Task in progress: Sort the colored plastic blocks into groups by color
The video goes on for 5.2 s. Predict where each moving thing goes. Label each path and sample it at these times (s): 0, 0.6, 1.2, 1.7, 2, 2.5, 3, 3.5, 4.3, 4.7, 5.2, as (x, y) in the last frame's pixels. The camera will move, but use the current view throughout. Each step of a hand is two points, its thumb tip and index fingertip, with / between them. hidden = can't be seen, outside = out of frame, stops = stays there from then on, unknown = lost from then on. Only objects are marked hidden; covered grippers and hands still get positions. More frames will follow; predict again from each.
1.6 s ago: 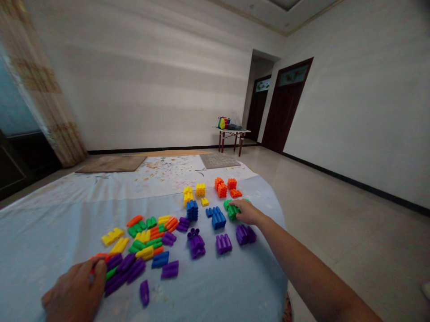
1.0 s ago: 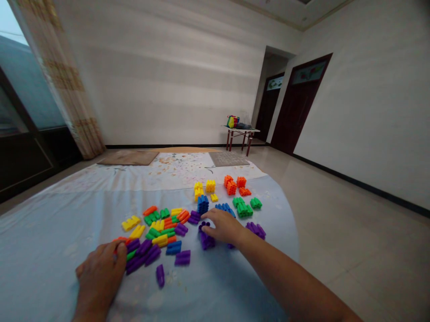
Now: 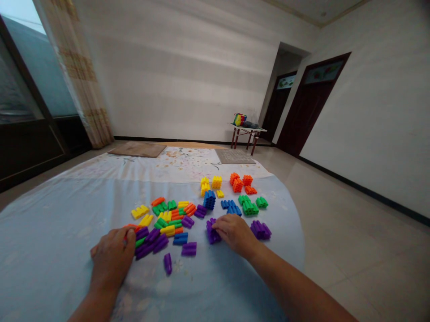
purple three-peg block: (201, 211) (201, 211) (201, 211) (201, 211) (201, 211) (199, 213) (198, 217) (198, 236) (230, 216) (215, 219) (215, 221)
left hand: (131, 231)/(134, 230) (131, 231)/(133, 231) (130, 232)/(132, 231) (130, 231)/(132, 232) (130, 231)/(132, 232) (130, 231)/(133, 232) (130, 232)/(134, 232) (131, 232)/(134, 232) (156, 231)/(156, 224) (220, 258)/(216, 241) (216, 262)/(216, 250)
right hand: (217, 231)/(212, 230) (217, 237)/(213, 226) (216, 246)/(206, 226) (216, 241)/(206, 222) (215, 243)/(205, 216) (196, 208)/(192, 203) (199, 211)/(197, 212) (200, 242)/(195, 235) (228, 226)/(228, 209) (214, 229)/(216, 213) (216, 234)/(216, 215)

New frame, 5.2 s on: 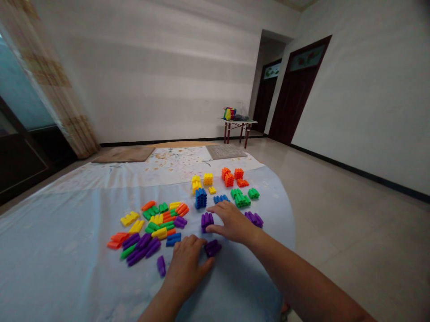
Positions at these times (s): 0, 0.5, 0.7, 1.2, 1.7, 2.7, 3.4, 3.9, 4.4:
purple three-peg block: (212, 248) (211, 252) (210, 259) (205, 255) (205, 218) stops
purple two-peg block: (182, 250) (182, 250) (182, 250) (182, 250) (182, 250) (181, 263) (216, 236) (259, 215) (254, 218)
left hand: (209, 258)/(209, 246) (164, 232)/(165, 230) (123, 231)/(127, 228) (96, 246)/(104, 239) (98, 246)/(107, 239) (98, 247)/(109, 240) (102, 245)/(108, 240) unknown
right hand: (206, 231)/(206, 213) (217, 251)/(207, 254) (213, 257)/(201, 256) (210, 264)/(200, 251) (209, 223)/(196, 212) (179, 274)/(176, 258) (221, 247)/(214, 233) (264, 219)/(257, 212) (259, 217)/(250, 207)

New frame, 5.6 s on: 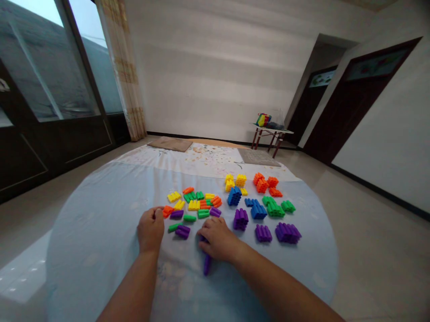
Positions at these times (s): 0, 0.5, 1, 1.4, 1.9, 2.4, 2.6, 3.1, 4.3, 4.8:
purple two-peg block: (203, 239) (202, 242) (203, 241) (236, 246) (247, 253) (292, 223) (291, 223) (298, 227) (298, 227) hidden
purple two-peg block: (187, 217) (187, 217) (187, 217) (187, 217) (187, 217) (187, 217) (187, 217) (187, 217) (229, 222) (300, 222)
right hand: (198, 247)/(196, 236) (209, 246)/(199, 238) (199, 250)/(200, 238) (231, 262)/(230, 243) (251, 263)/(240, 245) (291, 230)/(284, 215) (291, 232)/(283, 217) (259, 245)/(249, 231) (231, 232)/(223, 214) (303, 227)/(293, 211)

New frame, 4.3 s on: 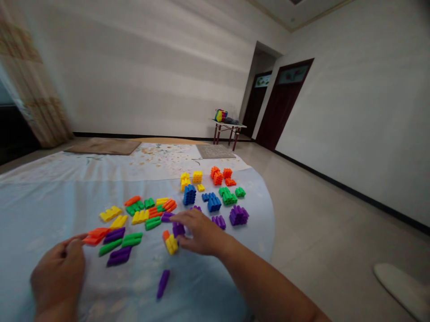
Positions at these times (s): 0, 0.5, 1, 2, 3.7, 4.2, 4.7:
purple two-peg block: (178, 228) (247, 207) (243, 211) hidden hidden hidden hidden
purple two-peg block: (167, 216) (167, 216) (167, 216) (160, 225) (240, 206) (239, 208) hidden
right hand: (179, 239)/(169, 222) (249, 211)/(241, 199) (247, 209)/(241, 199) (164, 226)/(158, 225) (243, 213)/(232, 202) (209, 235)/(199, 221) (118, 273)/(114, 261)

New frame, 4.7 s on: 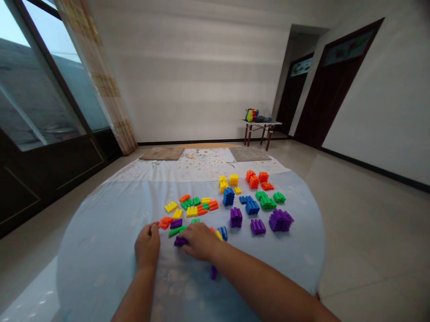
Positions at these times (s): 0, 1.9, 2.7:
purple two-peg block: (181, 241) (287, 212) (285, 215)
right hand: (184, 249)/(180, 239) (291, 206)/(287, 203) (174, 224)/(172, 220)

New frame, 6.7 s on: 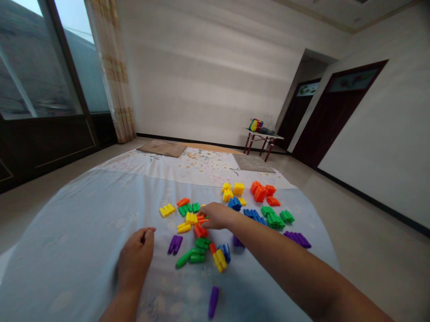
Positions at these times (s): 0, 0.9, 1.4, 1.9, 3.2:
orange block: hidden (257, 172) (256, 178) (258, 183) (258, 183)

